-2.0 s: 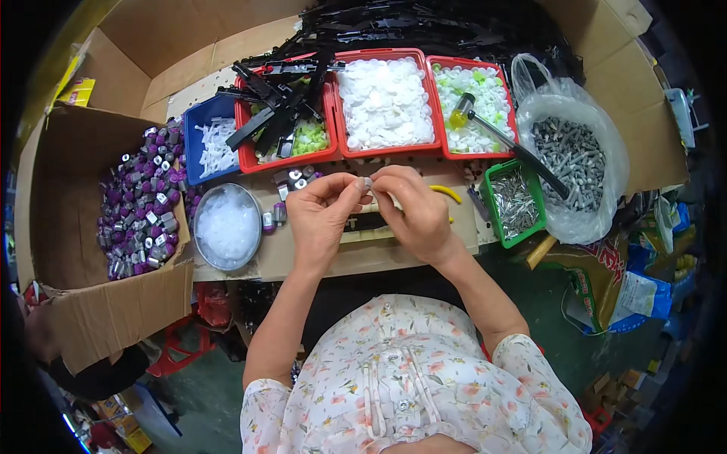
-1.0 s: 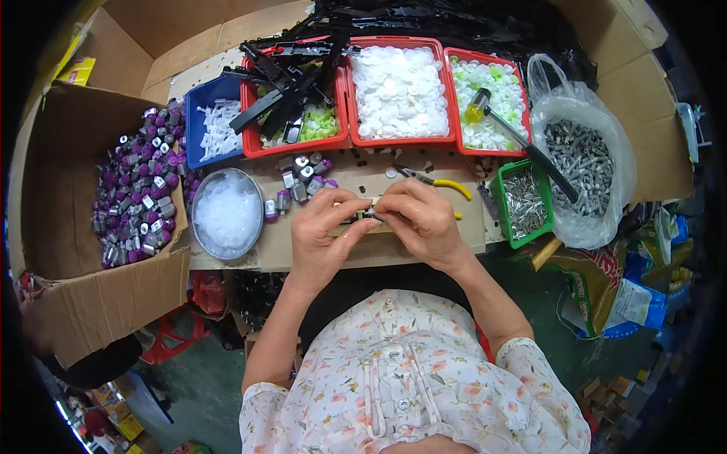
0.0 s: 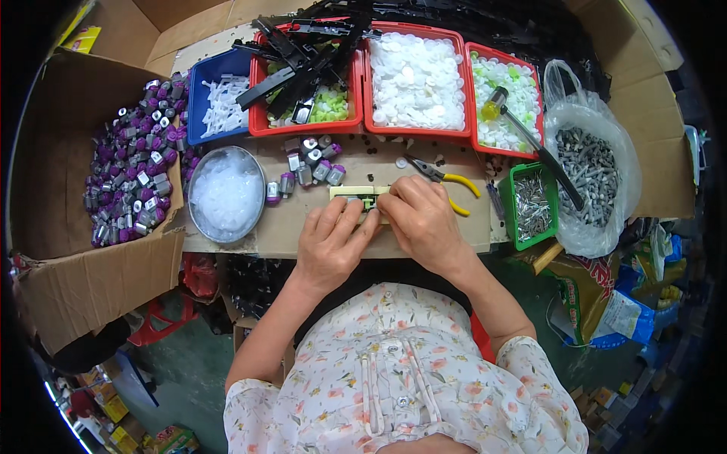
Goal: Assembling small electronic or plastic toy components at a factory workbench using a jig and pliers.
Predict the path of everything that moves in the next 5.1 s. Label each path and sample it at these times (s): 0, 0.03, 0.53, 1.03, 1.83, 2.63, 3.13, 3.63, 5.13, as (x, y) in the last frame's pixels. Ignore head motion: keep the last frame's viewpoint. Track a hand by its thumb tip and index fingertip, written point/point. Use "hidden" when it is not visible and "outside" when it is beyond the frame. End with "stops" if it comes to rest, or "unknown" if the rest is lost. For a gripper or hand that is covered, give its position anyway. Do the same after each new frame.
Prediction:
small white plastic gear: hidden hidden hidden hidden hidden hidden (461, 181) (459, 194) (410, 198)
thin metal axle pin: hidden hidden hidden hidden hidden hidden (494, 193) (480, 197) (421, 201)
left hand: (370, 231)/(372, 212) (369, 230)/(371, 212) (356, 240)/(357, 221) (359, 228)/(367, 211) (452, 158)/(457, 147) (490, 120)/(493, 117) (474, 173)/(473, 177) (470, 182)/(470, 188) (414, 211)/(417, 191)
right hand: (387, 213)/(385, 205) (387, 214)/(385, 205) (386, 217)/(387, 214) (384, 209)/(381, 206) (534, 202)/(536, 198) (525, 199)/(528, 199) (499, 198)/(505, 193) (486, 201)/(492, 197) (428, 208)/(432, 199)

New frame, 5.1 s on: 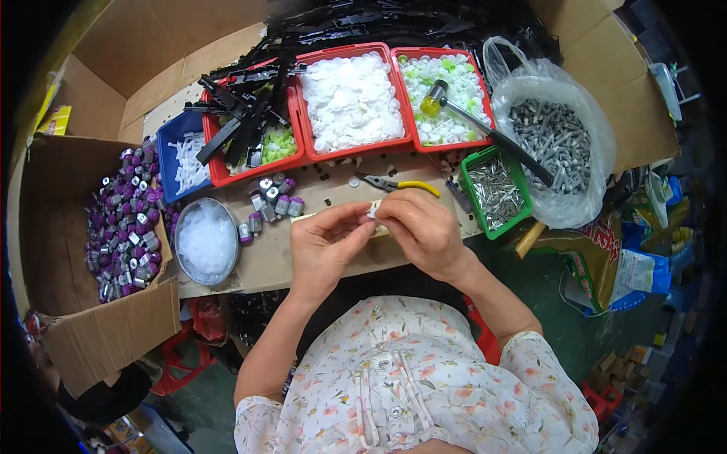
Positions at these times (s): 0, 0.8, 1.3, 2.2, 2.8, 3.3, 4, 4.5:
small white plastic gear: (373, 212) (352, 222) (344, 225) (334, 227) (343, 224) (350, 221) stops
thin metal axle pin: (375, 215) (353, 223) (345, 228) hidden hidden hidden hidden hidden
gray plastic rod: hidden hidden hidden hidden hidden hidden (533, 123) (493, 125)
small white plastic stick: hidden hidden hidden hidden hidden hidden (166, 186) (190, 252)
left hand: (370, 225)/(369, 205) (340, 240)/(327, 207) (342, 251)/(343, 235) (339, 248)/(337, 234) (321, 239)/(316, 222) (191, 160)/(190, 149) (163, 195)/(165, 192) (187, 268)/(189, 266)
right hand: (384, 219)/(383, 210) (364, 228)/(362, 219) (355, 228)/(354, 222) (365, 235)/(358, 222) (544, 141)/(541, 126) (545, 136)/(548, 126) (537, 124)/(539, 116) (498, 130)/(496, 117)

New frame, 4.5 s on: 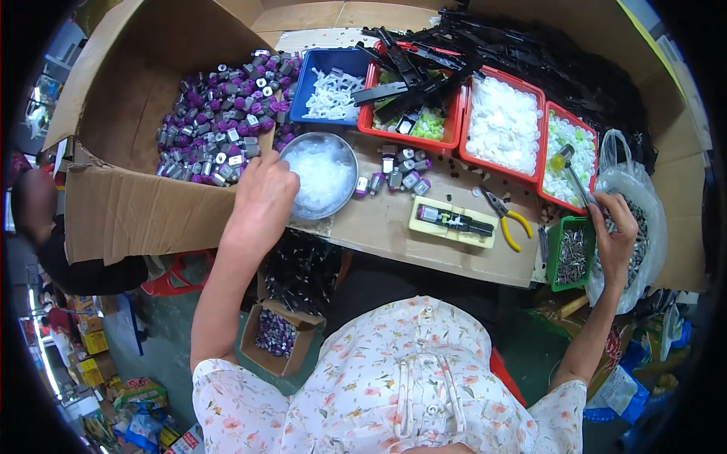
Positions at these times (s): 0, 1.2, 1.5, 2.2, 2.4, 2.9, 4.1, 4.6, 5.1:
gray plastic rod: (594, 201) (457, 215) (462, 221) (474, 226) stops
small white plastic stick: (291, 176) (422, 202) (437, 213) (459, 220) (456, 218) (468, 226) (462, 225) hidden hidden
left hand: (279, 189)/(282, 189) (405, 205)/(407, 200) (422, 210)/(425, 204) (448, 219)/(451, 209) (444, 218)/(448, 210) (457, 229)/(457, 220) (447, 228)/(461, 217) (447, 232)/(461, 220) (451, 230)/(465, 213)
right hand: (596, 206)/(599, 196) (460, 224)/(464, 210) (470, 230)/(472, 217) (482, 234)/(477, 227) (482, 244)/(487, 220) (484, 253)/(492, 233) (483, 244)/(487, 227) (489, 246)/(492, 222) (593, 116)/(589, 104)

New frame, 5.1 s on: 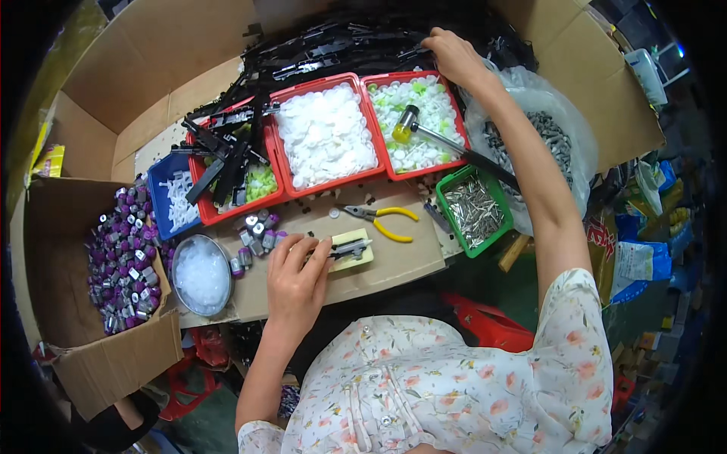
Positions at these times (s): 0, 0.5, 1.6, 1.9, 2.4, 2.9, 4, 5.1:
mallet with black handle: (454, 145) (454, 145) (454, 145) (454, 145) (454, 145) (458, 148) (410, 257) (403, 264)
black plastic casing cover: hidden (407, 33) (327, 253) (321, 254) (329, 254) (332, 251) (334, 248) (326, 248)
left hand: (327, 264)/(327, 243) (306, 253)/(299, 229) (263, 262)/(250, 243) (269, 268)/(259, 251) (320, 269)/(311, 252) (329, 265)/(325, 249) (329, 260)/(327, 247) (338, 276)/(341, 259)
right hand: (435, 54)/(425, 45) (398, 35)/(408, 24) (347, 260)/(339, 240) (338, 261)/(329, 244) (338, 262)/(325, 243) (468, 155)/(469, 140) (418, 268)/(407, 242) (411, 272)/(402, 248)

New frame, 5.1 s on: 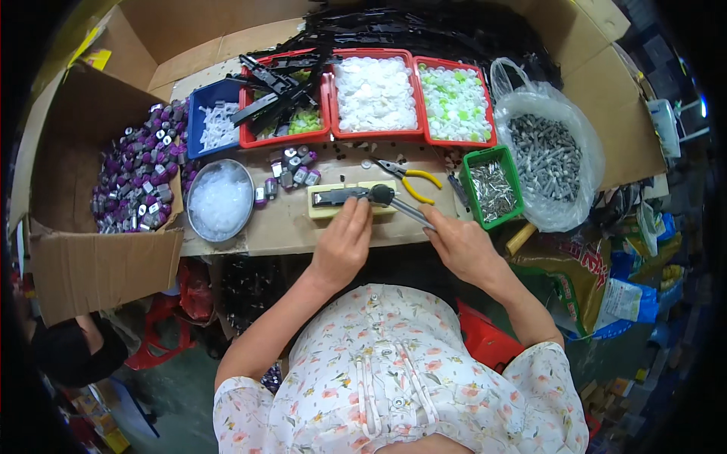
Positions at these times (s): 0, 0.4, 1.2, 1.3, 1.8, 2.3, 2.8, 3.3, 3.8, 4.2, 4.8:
mallet with black handle: (425, 221) (397, 208) (422, 225) (428, 223) (449, 219) (483, 123) stops
yellow-handled pliers: (406, 176) (406, 176) (406, 176) (406, 176) (406, 176) (406, 176) (412, 177) (397, 186) (400, 215) (391, 248) (402, 193)
black plastic casing cover: (354, 195) (353, 200) (355, 196) (354, 195) (359, 195) (364, 196) (328, 194) (332, 202) (341, 219) (330, 273) (250, 286)
black casing base with motor: hidden hidden hidden hidden hidden hidden (328, 196) (332, 204) (341, 220) (329, 275) (250, 286)
left hand: (359, 226)/(367, 207) (366, 233)/(368, 209) (349, 216)/(356, 202) (348, 216)/(355, 203) (350, 214)/(357, 201) (363, 205)/(366, 189) (312, 165)/(331, 154) (342, 201)/(338, 179) (352, 218)/(355, 204) (328, 255)/(354, 260) (260, 288)/(251, 276)
right hand: (430, 233)/(425, 209) (410, 223)/(395, 195) (430, 232)/(422, 203) (433, 237)/(424, 209) (452, 225)/(451, 202) (485, 130)/(490, 118) (419, 196)/(421, 186) (415, 213)/(403, 189) (417, 230)/(413, 221) (412, 253)/(411, 244) (419, 207)/(412, 191)

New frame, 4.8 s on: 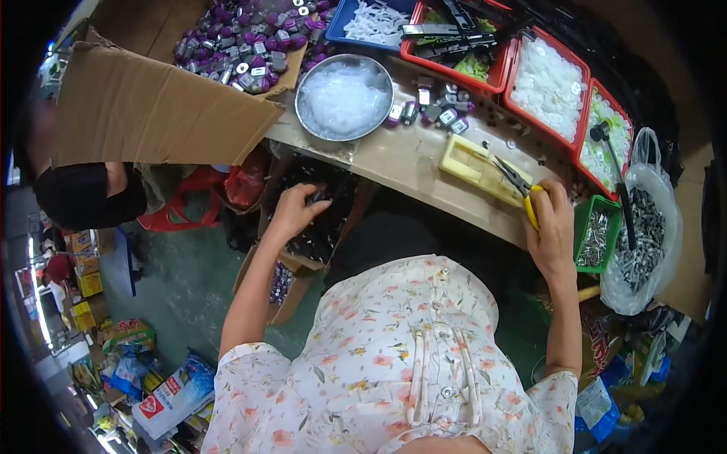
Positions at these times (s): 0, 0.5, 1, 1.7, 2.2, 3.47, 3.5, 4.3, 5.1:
yellow-handled pliers: (527, 192) (536, 191) (539, 178) (539, 178) (539, 178) hidden hidden hidden hidden
white tissue: hidden hidden hidden (642, 289) (648, 307) (614, 250) (620, 246) (602, 225) (612, 222)
left hand: (325, 205)/(320, 187) (327, 220)/(306, 195) (304, 192)/(296, 173) (370, 201)/(388, 174) (512, 270)/(531, 242) (638, 217)/(636, 212) (640, 217)/(638, 207) (617, 231)/(607, 230) (599, 231)/(615, 204)
right hand: (530, 213)/(534, 195) (531, 213)/(540, 189) (572, 242)/(585, 232) (637, 285)/(636, 285) (646, 324)/(648, 317) (601, 257)/(606, 255) (609, 252)/(614, 252) (607, 220)/(615, 205) (639, 257)/(633, 252)

